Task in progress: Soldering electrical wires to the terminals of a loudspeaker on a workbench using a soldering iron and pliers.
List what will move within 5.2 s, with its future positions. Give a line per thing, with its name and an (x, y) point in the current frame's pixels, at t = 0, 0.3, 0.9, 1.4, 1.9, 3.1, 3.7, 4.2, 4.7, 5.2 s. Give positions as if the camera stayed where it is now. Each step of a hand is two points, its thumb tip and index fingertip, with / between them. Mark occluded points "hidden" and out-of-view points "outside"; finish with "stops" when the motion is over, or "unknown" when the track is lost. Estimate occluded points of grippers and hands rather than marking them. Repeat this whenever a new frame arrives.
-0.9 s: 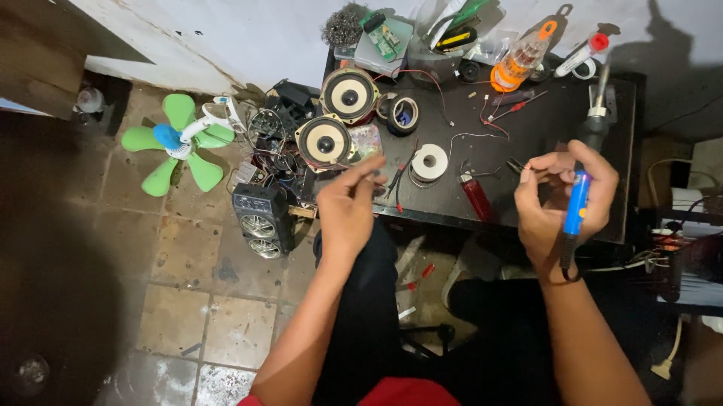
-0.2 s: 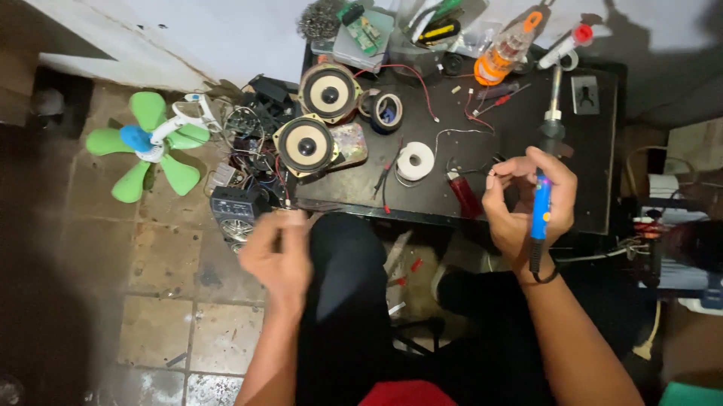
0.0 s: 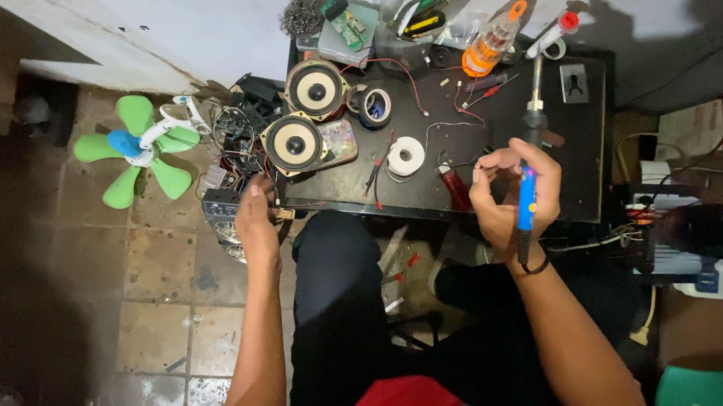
blue-handled soldering iron: (532, 149) (531, 146) (539, 150) (536, 156) (507, 176) (445, 194) (442, 195) (439, 196) (428, 199) (417, 201)
small loudspeaker with beige cone: (295, 144) (295, 144) (323, 149) (332, 154) stops
red and black wire with white connector: hidden hidden hidden (325, 188) (356, 201) (348, 204) (349, 209) (350, 208) (357, 204) (356, 206)
small red heat-shrink sleeve: hidden hidden hidden hidden (457, 189) (411, 207) (409, 208) (407, 210) (398, 213) (392, 212)
left hand: (255, 188)/(261, 177) (286, 163)/(240, 138) (346, 172)/(294, 128) (331, 187)/(315, 184) (353, 201)/(367, 190) (363, 210)/(362, 197) (374, 214)/(373, 228) (374, 215)/(378, 226) (384, 212)/(384, 222) (381, 214)/(385, 221)
right hand: (481, 164)/(518, 138) (481, 164)/(518, 136) (488, 163)/(525, 136) (487, 170)/(521, 144) (461, 187)/(488, 163) (415, 207)/(422, 193) (413, 207)/(419, 194) (409, 208)/(416, 194) (402, 210)/(403, 198) (397, 212)/(394, 200)

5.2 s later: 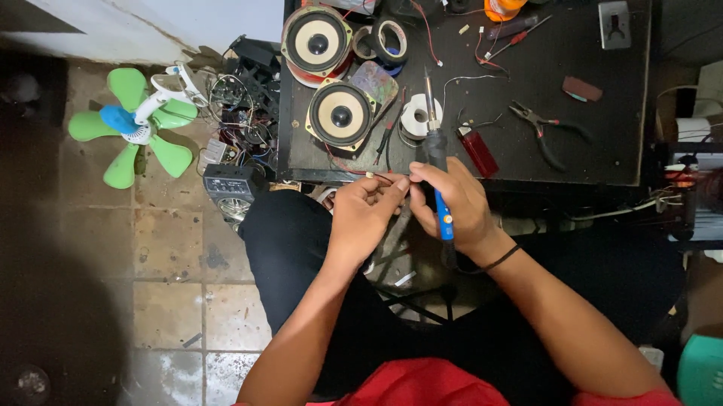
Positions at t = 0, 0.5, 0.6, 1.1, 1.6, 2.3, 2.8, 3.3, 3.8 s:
blue-handled soldering iron: (438, 166) (438, 167) (438, 167) (440, 167) (449, 162) (448, 165) (436, 174) (469, 149) (473, 145)
small red heat-shrink sleeve: (410, 179) (408, 181) (408, 181) (409, 181) hidden hidden hidden (426, 172) (428, 171)
left hand: (396, 184)/(400, 191) (402, 180)/(404, 184) (402, 181)/(404, 185) (405, 181)/(406, 182) (406, 185)/(411, 174) (405, 186)/(409, 177) (406, 188)/(408, 178) (400, 176)/(415, 192) (399, 169)/(412, 190)
right hand: (415, 180)/(413, 166) (409, 182)/(412, 164) (411, 183)/(414, 165) (411, 182)/(416, 165) (416, 180)/(428, 159) (412, 184)/(425, 165) (414, 186)/(412, 173) (430, 172)/(449, 138) (431, 173)/(458, 138)

